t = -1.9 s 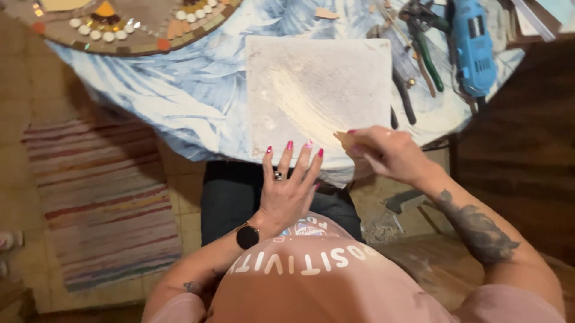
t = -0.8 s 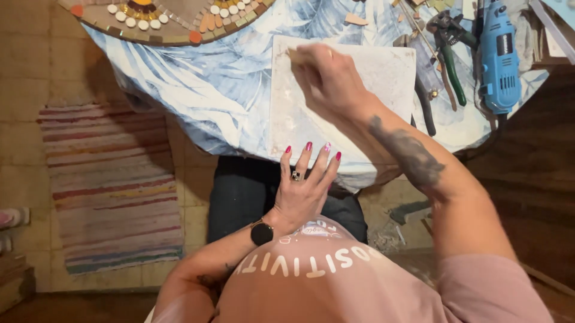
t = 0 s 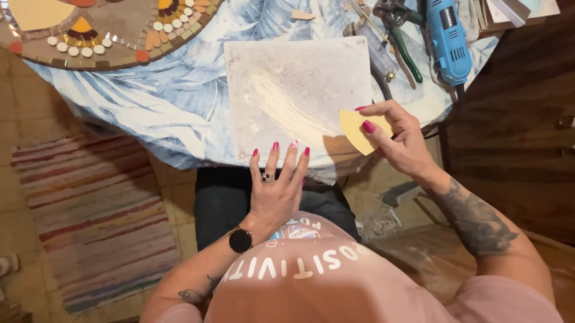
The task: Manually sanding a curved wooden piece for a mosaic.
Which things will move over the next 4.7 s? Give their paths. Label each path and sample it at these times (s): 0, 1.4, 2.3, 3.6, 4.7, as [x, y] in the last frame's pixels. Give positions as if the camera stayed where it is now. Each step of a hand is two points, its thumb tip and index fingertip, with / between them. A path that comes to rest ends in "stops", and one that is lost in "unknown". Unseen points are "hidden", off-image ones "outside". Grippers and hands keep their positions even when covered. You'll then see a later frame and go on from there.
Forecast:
yellow curved shield-shaped piece: [361, 130] [254, 76] [325, 139] [308, 167] [333, 149]
left hand: [299, 173]/[307, 150] [296, 175]/[304, 148] [295, 170]/[303, 149] [312, 178]/[284, 122] [317, 170]/[281, 124]
right hand: [365, 122]/[361, 108] [259, 89]/[252, 73] [341, 142]/[323, 133] [315, 169]/[318, 148] [339, 153]/[342, 134]

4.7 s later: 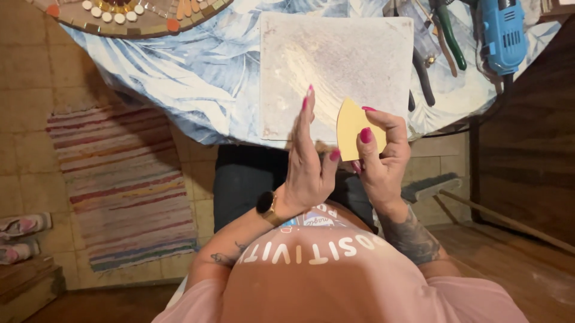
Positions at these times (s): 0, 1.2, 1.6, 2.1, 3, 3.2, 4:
yellow curved shield-shaped piece: [357, 131] [277, 68] [335, 121] [282, 69] [348, 131] [381, 117] [351, 126]
left hand: [339, 150]/[305, 98] [325, 166]/[321, 138] [325, 165]/[318, 136] [325, 166]/[321, 138] [322, 166]/[318, 136] [326, 170]/[319, 133] [329, 166]/[298, 90]
right hand: [363, 135]/[368, 115] [295, 93]/[283, 63] [347, 133]/[334, 112] [303, 97]/[290, 64] [374, 137]/[352, 119] [389, 133]/[379, 108] [352, 137]/[364, 106]

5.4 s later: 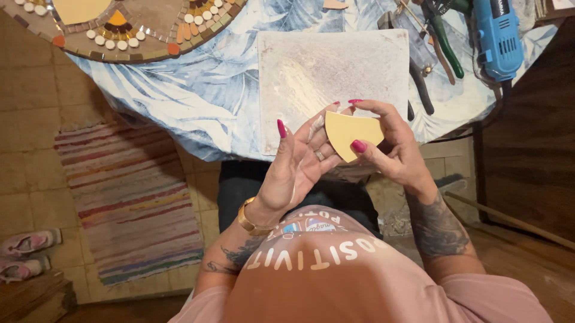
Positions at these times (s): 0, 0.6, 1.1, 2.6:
yellow curved shield-shaped piece: [351, 135] [345, 134] [344, 138] [344, 147]
left hand: [277, 126]/[335, 105] [272, 121]/[329, 104] [264, 125]/[321, 106] [316, 152]/[318, 123]
right hand: [358, 144]/[360, 101] [362, 132]/[354, 98] [392, 118]/[386, 75] [368, 135]/[373, 102]

